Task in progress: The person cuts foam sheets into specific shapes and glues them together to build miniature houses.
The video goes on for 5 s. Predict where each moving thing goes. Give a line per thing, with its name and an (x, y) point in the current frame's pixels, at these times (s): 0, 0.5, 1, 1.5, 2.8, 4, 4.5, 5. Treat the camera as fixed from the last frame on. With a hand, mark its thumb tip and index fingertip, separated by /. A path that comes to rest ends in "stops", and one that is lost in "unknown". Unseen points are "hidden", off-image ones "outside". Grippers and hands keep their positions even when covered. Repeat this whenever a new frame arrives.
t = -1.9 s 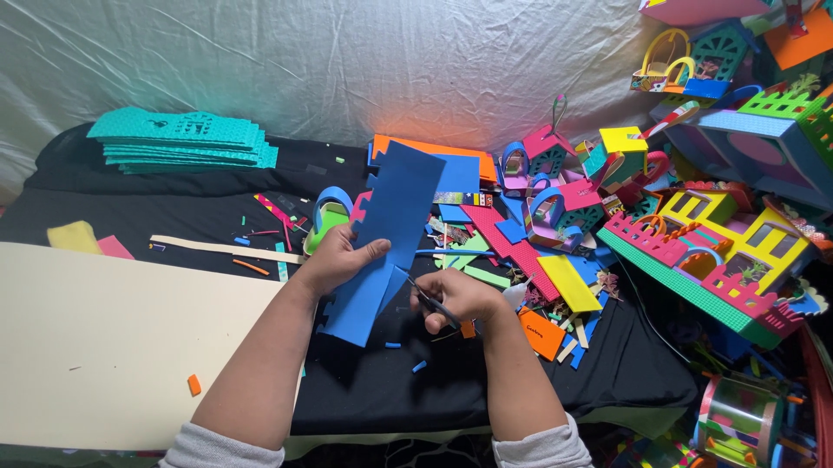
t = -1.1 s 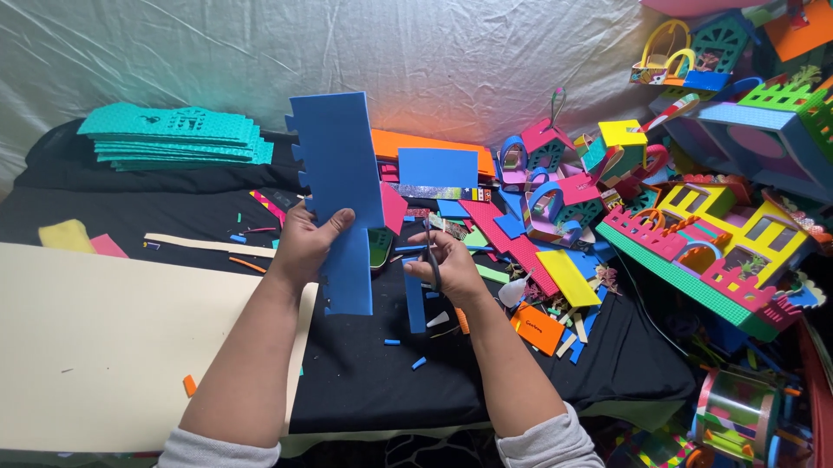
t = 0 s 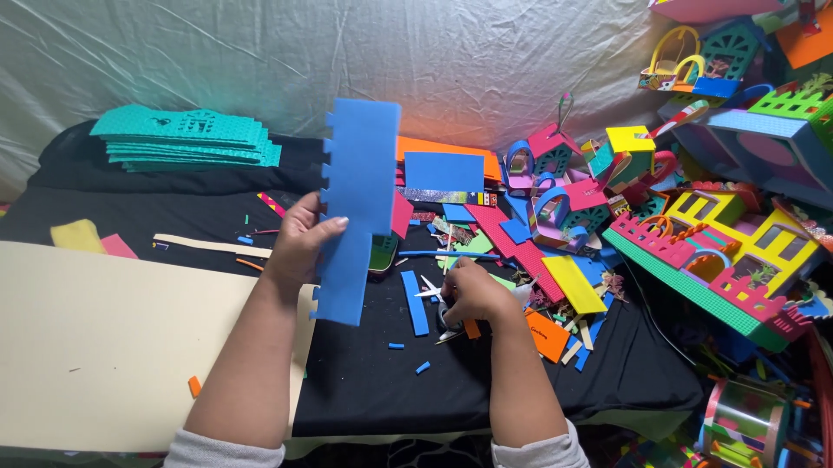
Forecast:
large blue foam sheet with notched edge: (357, 208) (412, 250) (450, 231) (453, 249) (482, 219) (499, 214) stops
small blue foam strip: (415, 303) (415, 303) (415, 303) (415, 303) (415, 303) (441, 299) (437, 291) (430, 270)
miniature house with pink roof, green base and blue arch: (392, 234) (392, 234) (392, 234) (392, 234) (367, 231) (368, 233) (369, 245) (377, 271)
left hand: (349, 219)/(342, 203) (398, 269)/(391, 252) (396, 257)/(390, 241) (395, 293)/(396, 276) (327, 254)/(315, 231) (325, 265)/(315, 225) (332, 248)/(295, 217) (382, 250)/(386, 243)
right hand: (448, 324)/(448, 300) (417, 280)/(417, 273) (452, 247)/(469, 245) (446, 275)/(455, 273) (492, 249)/(509, 222) (445, 295)/(436, 291) (454, 295)/(451, 293) (438, 280)/(435, 278)

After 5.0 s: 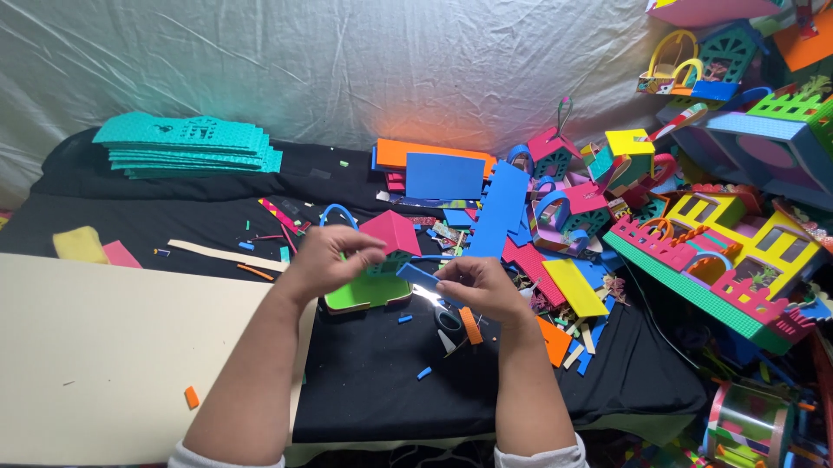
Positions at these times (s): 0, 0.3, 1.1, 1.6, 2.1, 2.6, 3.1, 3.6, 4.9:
scissors: (440, 306) (440, 306) (440, 306) (440, 304) (435, 278) (408, 290) (416, 293) stops
small blue foam strip: (427, 279) (414, 279) (386, 234) (372, 228) (371, 228) (381, 228) (386, 230) (381, 232) (382, 236)
left hand: (380, 256)/(384, 249) (396, 283)/(401, 275) (391, 249)/(386, 256) (382, 240)/(382, 244) (383, 241)/(379, 226) (399, 252)/(393, 234) (401, 258)/(393, 237) (398, 255)/(388, 243) (401, 259)/(392, 246)
right hand: (437, 286)/(433, 284) (425, 287)/(422, 279) (462, 304)/(462, 285) (464, 323)/(456, 302) (434, 292)/(445, 261) (400, 309)/(411, 278) (399, 311)/(411, 282) stops

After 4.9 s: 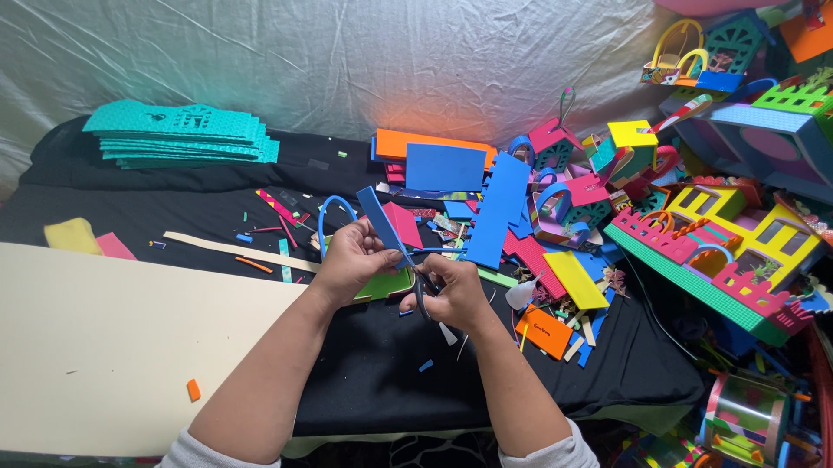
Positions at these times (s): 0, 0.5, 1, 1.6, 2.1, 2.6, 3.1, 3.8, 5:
scissors: (419, 282) (419, 280) (419, 281) (419, 280) (420, 279) (450, 273) (454, 290) (483, 294) (483, 294)
small blue foam strip: (383, 225) (384, 227) (387, 228) (386, 226) (385, 225) (384, 222) (403, 231) (413, 242) (384, 263)
left hand: (401, 250)/(392, 237) (402, 251)/(392, 240) (404, 254)/(392, 241) (405, 253)/(393, 241) (402, 252)/(390, 241) (393, 240)/(389, 240) (397, 256)/(402, 253) (399, 271)/(404, 259) (375, 285)/(377, 262)
right hand: (396, 300)/(414, 278) (394, 304)/(418, 282) (393, 303)/(418, 284) (393, 301)/(418, 283) (392, 299)/(418, 281) (427, 299)/(456, 262) (451, 325)/(459, 282) (418, 278)/(414, 279) (396, 267)/(390, 252)

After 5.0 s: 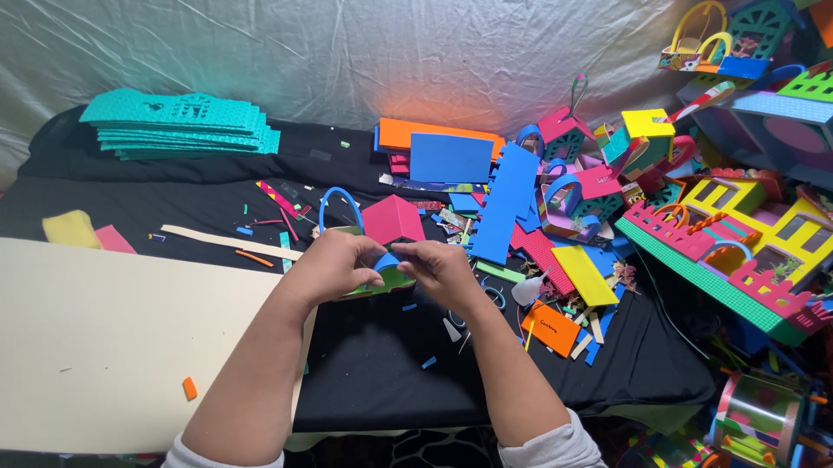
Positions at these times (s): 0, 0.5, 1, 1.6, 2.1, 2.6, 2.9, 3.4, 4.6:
left hand: (378, 283)/(380, 259) (372, 282)/(369, 261) (376, 279)/(370, 259) (376, 291)/(370, 267) (372, 294)/(365, 271) (369, 292)/(363, 277) (370, 289)/(364, 276) (364, 293)/(361, 281) (372, 296)/(365, 282)
right hand: (400, 264)/(394, 249) (393, 269)/(382, 253) (394, 269)/(384, 253) (393, 273)/(385, 259) (396, 279)/(385, 262) (397, 280)/(384, 266) (393, 291)/(387, 273) (396, 283)/(391, 267) (390, 289)/(394, 262)

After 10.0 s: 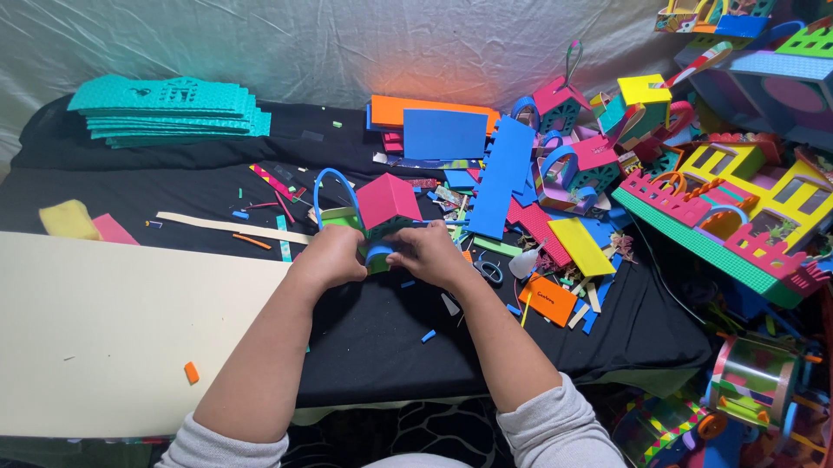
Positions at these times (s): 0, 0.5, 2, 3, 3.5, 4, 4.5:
scissors: (484, 269) (484, 269) (484, 269) (484, 269) (461, 270) (464, 274) (469, 272)
small blue foam strip: (379, 250) (380, 248) (397, 267) (413, 270) stops
miniature house with pink roof, green base and blue arch: (372, 221) (372, 221) (372, 217) (369, 207) (364, 205) stops
narrow orange foam strip: hidden hidden hidden (475, 285) (475, 285) (466, 283) (461, 273)
left hand: (359, 274)/(357, 261) (374, 269)/(365, 250) (335, 229)/(316, 214) (360, 237)/(360, 221) (361, 236)/(358, 219) (358, 228)/(356, 214) (357, 224)/(355, 212)
right hand: (387, 258)/(388, 242) (386, 262)/(387, 243) (402, 255)/(397, 253) (438, 224)/(434, 212) (458, 291)/(474, 265) (471, 294)/(473, 265) (485, 287)/(481, 275)

